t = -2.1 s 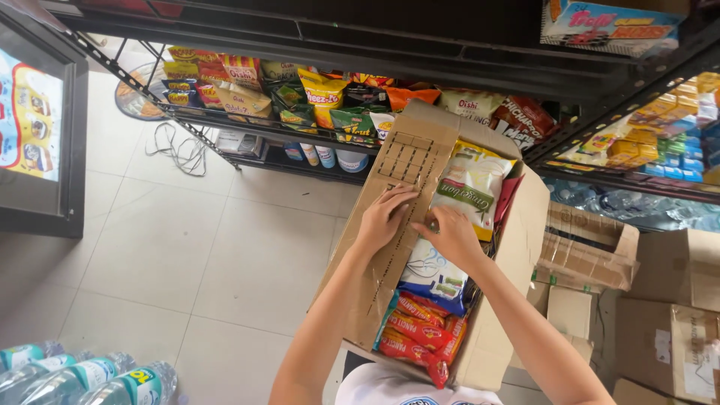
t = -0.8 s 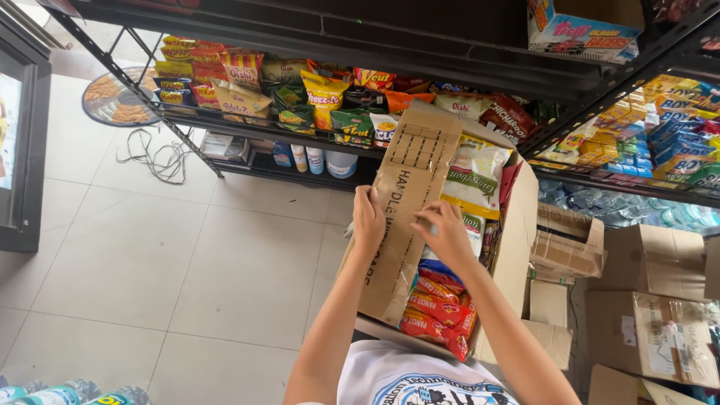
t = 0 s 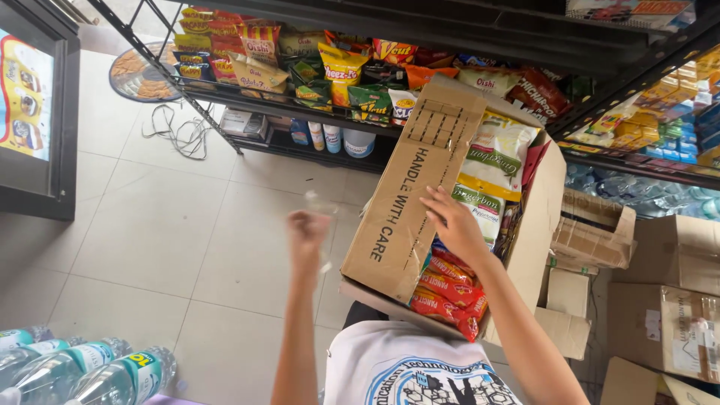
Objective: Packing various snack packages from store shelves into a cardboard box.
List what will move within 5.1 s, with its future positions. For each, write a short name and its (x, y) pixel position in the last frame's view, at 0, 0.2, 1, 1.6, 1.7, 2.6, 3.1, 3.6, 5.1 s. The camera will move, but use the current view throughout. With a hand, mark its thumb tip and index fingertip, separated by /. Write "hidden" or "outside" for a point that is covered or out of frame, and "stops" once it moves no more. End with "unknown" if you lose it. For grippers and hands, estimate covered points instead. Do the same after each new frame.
strip of clear packing tape with brown paper residue: (419, 242) (419, 242) (391, 234) (318, 234) (307, 236) (422, 100) (433, 202) (423, 195) (429, 191)
left hand: (324, 222)/(314, 218) (431, 255)/(395, 227) (382, 233)/(381, 234) (286, 242)/(298, 250) (263, 237)/(275, 244) (396, 58)/(419, 64) (418, 187)/(424, 182) (422, 209)/(421, 195) (426, 208)/(424, 191)
right hand: (427, 214)/(422, 198) (427, 216)/(422, 200) (402, 239)/(397, 227) (379, 238)/(384, 205) (379, 237)/(383, 204) (401, 197)/(396, 188) (421, 200)/(417, 187) (467, 144)/(466, 133) (427, 128)/(430, 135)

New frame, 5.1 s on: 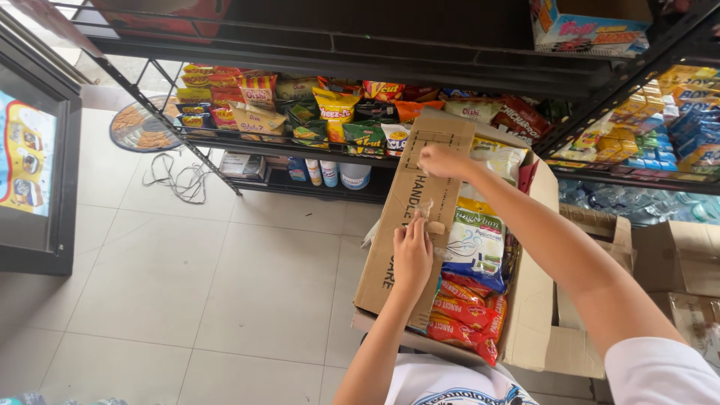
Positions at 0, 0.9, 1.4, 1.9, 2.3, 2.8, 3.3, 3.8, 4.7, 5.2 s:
cardboard box of snacks: (459, 239) (459, 243) (464, 247) (491, 268) (506, 281) (507, 270) (507, 270) (507, 270) (470, 259) (478, 253)
strip of clear packing tape with brown paper residue: (428, 218) (383, 230) (410, 240) (435, 263) (422, 283) (404, 314) (428, 277) (409, 308) (583, 338) (573, 336)
left hand: (426, 235)/(422, 219) (407, 230)/(405, 223) (403, 240)/(405, 231) (426, 251)/(430, 252) (432, 279)/(427, 270) (403, 320)/(393, 315) (355, 349)/(352, 318) (385, 294)/(383, 271) (368, 240)/(376, 224) (448, 278)/(449, 250)
right hand: (420, 160)/(423, 166) (363, 230)/(359, 232) (450, 250)/(448, 263) (442, 255)/(429, 253) (432, 257)/(409, 262) (402, 291)/(401, 298) (434, 257)/(433, 265) (427, 331)/(414, 316) (597, 301)/(593, 329) (580, 305)/(566, 300)

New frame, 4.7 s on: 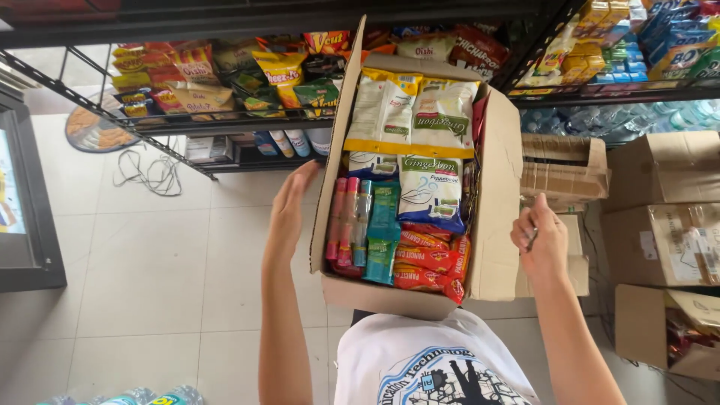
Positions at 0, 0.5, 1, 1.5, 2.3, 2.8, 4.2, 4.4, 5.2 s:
cardboard box of snacks: (411, 180) (426, 174) (430, 176) (427, 172) (429, 157) (429, 164) (429, 143) (429, 149) (436, 171)
strip of clear packing tape with brown paper residue: (530, 236) (524, 237) (549, 210) (478, 53) hidden hidden hidden hidden hidden
left hand: (303, 178)/(313, 162) (400, 205)/(397, 177) (398, 149)/(395, 140) (399, 141)/(394, 113) (404, 138)/(398, 108) (404, 147)/(397, 116) (402, 162)/(348, 142) (401, 155)/(349, 137) (411, 115)/(412, 84)
right hand: (540, 199)/(538, 226) (529, 207)/(516, 205) (555, 180)/(544, 183) (478, 46)/(480, 52) (419, 50)/(435, 44) (423, 68)/(423, 70) (443, 19)/outside (452, 36)/(459, 30) (482, 108)/(483, 89)

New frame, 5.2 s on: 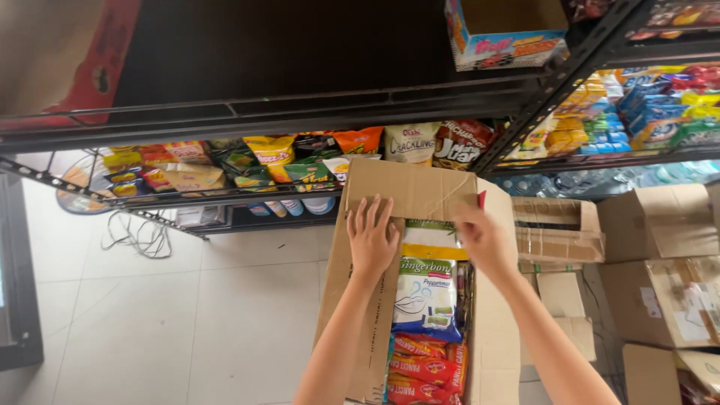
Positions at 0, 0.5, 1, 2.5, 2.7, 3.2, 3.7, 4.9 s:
cardboard box of snacks: (419, 287) (418, 290) (422, 291) (413, 280) (417, 292) (405, 294) (395, 299) (395, 293)
strip of clear packing tape: hidden hidden hidden hidden hidden (433, 244) (426, 243) (454, 252)
left hand: (391, 227)/(389, 199) (392, 228)/(391, 199) (391, 231)/(396, 207) (428, 213)/(391, 185) (424, 214)/(387, 189) (402, 212)/(395, 208) (422, 264)/(392, 243) (418, 280)/(404, 278)
right hand: (461, 225)/(460, 204) (469, 232)/(474, 217) (435, 244)/(433, 222) (501, 303)/(489, 295) (504, 294)/(518, 249) (429, 283)/(424, 235) (438, 256)/(426, 233) (461, 252)/(457, 254)

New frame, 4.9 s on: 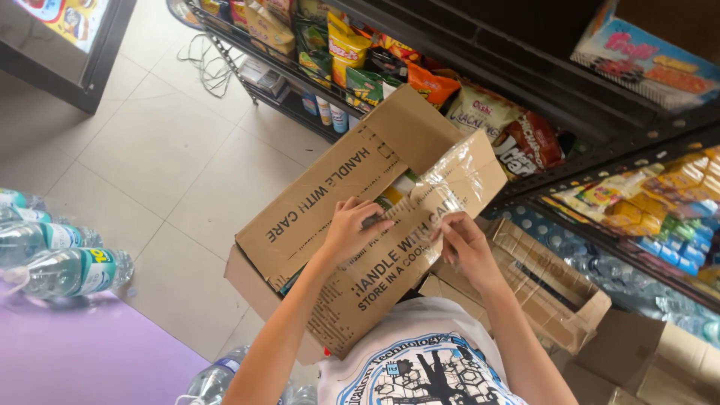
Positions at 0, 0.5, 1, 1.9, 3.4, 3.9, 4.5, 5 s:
cardboard box of snacks: (362, 223) (371, 222) (372, 226) stops
strip of clear packing tape: (439, 223) (453, 262) (465, 243) (511, 252) (336, 207) (306, 243) (337, 265) (357, 273)
left hand: (391, 226)/(380, 218) (394, 222)/(382, 217) (394, 223)/(381, 217) (397, 229)/(404, 210) (340, 204)/(327, 193) (294, 256)/(296, 260) (348, 267)/(346, 251) (352, 278)/(354, 269)
right hand: (445, 226)/(441, 227) (463, 270)/(462, 266) (474, 231)/(472, 240) (540, 224)/(534, 217) (386, 265)/(398, 262) (392, 263)/(403, 260) (386, 264)/(399, 262) (383, 264)/(395, 260)

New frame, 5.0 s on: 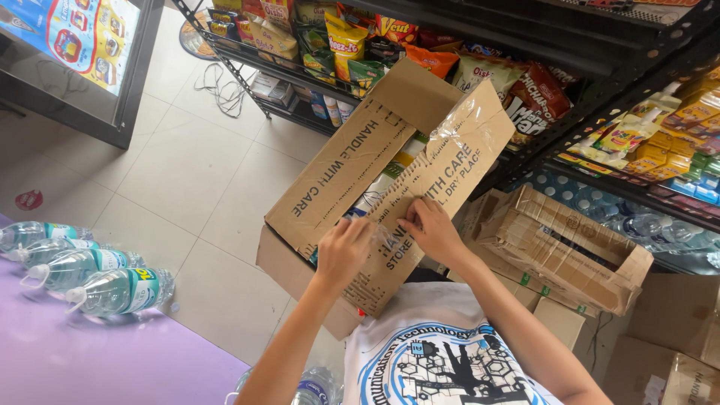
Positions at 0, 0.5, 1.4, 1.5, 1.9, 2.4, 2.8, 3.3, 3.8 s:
strip of clear packing tape: (376, 232) (386, 226) (535, 233) (483, 239) (415, 211) (410, 182) (420, 195) (408, 203) (404, 208)
left hand: (371, 238)/(372, 229) (383, 233)/(383, 211) (409, 239)/(404, 193) (407, 239)/(403, 191) (403, 207)/(398, 172) (404, 200)/(403, 189) (414, 211)/(413, 198) (405, 207)/(407, 206) (385, 196)/(416, 188)
right hand: (400, 224)/(411, 218) (396, 243)/(396, 233) (560, 233)/(552, 226) (523, 227)/(509, 220) (450, 207)/(433, 211) (426, 177)/(417, 172) (429, 191)/(458, 154) (411, 223)/(414, 191) (410, 224)/(404, 213)

